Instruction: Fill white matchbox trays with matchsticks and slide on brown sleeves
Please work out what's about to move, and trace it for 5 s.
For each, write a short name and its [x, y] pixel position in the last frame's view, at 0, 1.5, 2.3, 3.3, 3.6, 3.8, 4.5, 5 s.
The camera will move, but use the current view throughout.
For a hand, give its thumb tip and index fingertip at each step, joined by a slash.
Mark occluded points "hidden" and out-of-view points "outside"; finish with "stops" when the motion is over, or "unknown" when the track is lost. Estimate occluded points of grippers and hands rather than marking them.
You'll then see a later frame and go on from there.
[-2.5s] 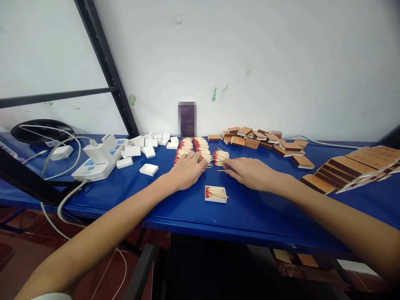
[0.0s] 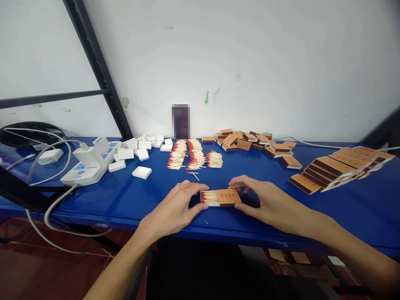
white matchbox tray: [142, 172] [141, 171] [197, 190] stops
red-tipped matchstick: [200, 167] [200, 167] [204, 175] [198, 191] stops
red-tipped matchstick: hidden hidden hidden [191, 213] [191, 213] [194, 211] [197, 181] [196, 178]
left hand: [207, 205]/[209, 189] [155, 179]/[154, 171] [199, 188]/[201, 182] [194, 187]/[192, 188] [189, 197]/[189, 193] [189, 211]/[188, 210] [192, 178]/[189, 185] [194, 178]/[191, 185]
right hand: [234, 204]/[227, 189] [275, 180]/[271, 176] [211, 173]/[213, 178] [205, 194]/[203, 189] [207, 190]/[203, 189] [208, 189]/[207, 191] [209, 186]/[213, 193] [207, 187]/[209, 191]

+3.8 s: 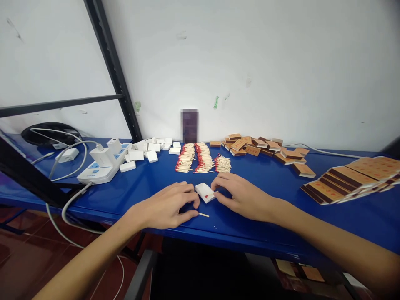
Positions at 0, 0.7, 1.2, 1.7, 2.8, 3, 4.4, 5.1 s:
red-tipped matchstick: [202, 214] [206, 185] [205, 182] hidden hidden hidden hidden hidden
left hand: [197, 214]/[196, 212] [201, 181]/[197, 187] [203, 181]/[199, 188] [199, 176]/[197, 183] [205, 202]/[203, 190] [200, 192]/[197, 184] [176, 172]/[177, 173] [190, 179]/[187, 183]
right hand: [217, 193]/[215, 195] [218, 190]/[221, 197] [215, 191]/[217, 195] [229, 171]/[229, 173] [228, 175]/[228, 180] [228, 176]/[230, 181] [223, 183]/[215, 185] [215, 185]/[214, 185]

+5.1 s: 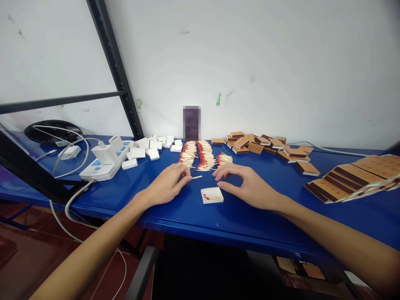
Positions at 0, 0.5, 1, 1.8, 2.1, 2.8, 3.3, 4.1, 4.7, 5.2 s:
white matchbox tray: [212, 195] [212, 195] [212, 195] [214, 194] [212, 192] [214, 193] [212, 192] [211, 191] [211, 185] [215, 186]
red-tipped matchstick: hidden hidden hidden [227, 174] [216, 180] hidden hidden hidden hidden hidden
left hand: [192, 176]/[190, 181] [182, 167]/[181, 168] [182, 170]/[179, 172] [210, 187]/[207, 191] [189, 171]/[185, 174] [211, 188]/[207, 192] [219, 197]/[214, 184] [218, 204]/[201, 188] [204, 191]/[206, 181] [210, 192]/[211, 180]
right hand: [219, 182]/[217, 183] [229, 170]/[227, 173] [224, 175]/[223, 178] [234, 174]/[235, 178] [225, 181]/[226, 185] [231, 170]/[229, 171] [228, 179]/[229, 181] [220, 188]/[215, 185] [220, 187]/[220, 188] [221, 189]/[222, 188]

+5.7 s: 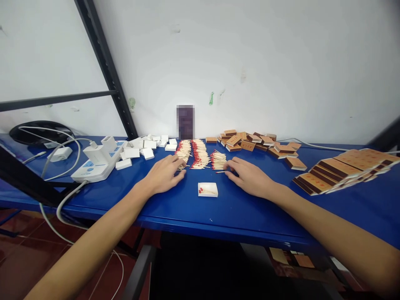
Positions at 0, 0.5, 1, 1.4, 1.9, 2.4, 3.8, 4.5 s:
red-tipped matchstick: [221, 172] [210, 182] hidden hidden hidden hidden hidden hidden
left hand: [186, 173]/[186, 169] [178, 169]/[178, 173] [213, 180]/[212, 184] [210, 176]/[208, 180] [196, 165]/[195, 168] [178, 171]/[176, 175] [203, 184]/[201, 175] [174, 171]/[172, 174]
right hand: [228, 172]/[226, 173] [218, 179]/[220, 183] [226, 170]/[226, 172] [226, 170]/[227, 173] [222, 169]/[224, 174] [217, 184]/[213, 184] [217, 181]/[218, 184] [227, 168]/[228, 172]

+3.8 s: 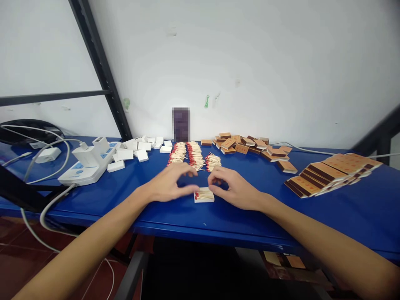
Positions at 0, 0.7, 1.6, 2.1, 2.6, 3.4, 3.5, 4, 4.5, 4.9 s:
left hand: [197, 187]/[195, 178] [168, 173]/[166, 176] [169, 174]/[173, 170] [175, 173]/[174, 177] [185, 173]/[180, 178] [209, 185]/[207, 189] [208, 184]/[207, 189] [188, 168]/[185, 172] [170, 173]/[169, 176] [172, 173]/[169, 176]
right hand: [211, 184]/[212, 187] [221, 171]/[222, 175] [217, 175]/[219, 178] [219, 174]/[220, 177] [217, 172]/[217, 175] [218, 173]/[217, 177] [220, 172]/[218, 173] [220, 171]/[221, 174] [216, 173]/[219, 178] [215, 182]/[216, 185]

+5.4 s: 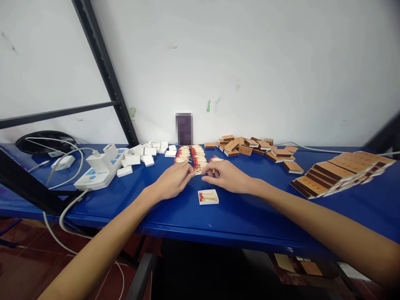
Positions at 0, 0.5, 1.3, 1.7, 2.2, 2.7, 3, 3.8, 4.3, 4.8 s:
left hand: [193, 174]/[191, 178] [187, 177]/[181, 180] [182, 183]/[181, 188] [204, 191]/[201, 194] [174, 176]/[174, 176] [186, 180]/[183, 184] [200, 185]/[198, 187] [197, 183]/[194, 187] [175, 173]/[174, 173] [174, 173]/[173, 176]
right hand: [203, 177]/[205, 178] [212, 186]/[213, 191] [200, 173]/[203, 176] [206, 176]/[208, 178] [212, 184]/[216, 189] [209, 178]/[211, 180] [214, 177]/[217, 182] [210, 173]/[211, 176] [217, 183]/[222, 188] [200, 175]/[203, 177]

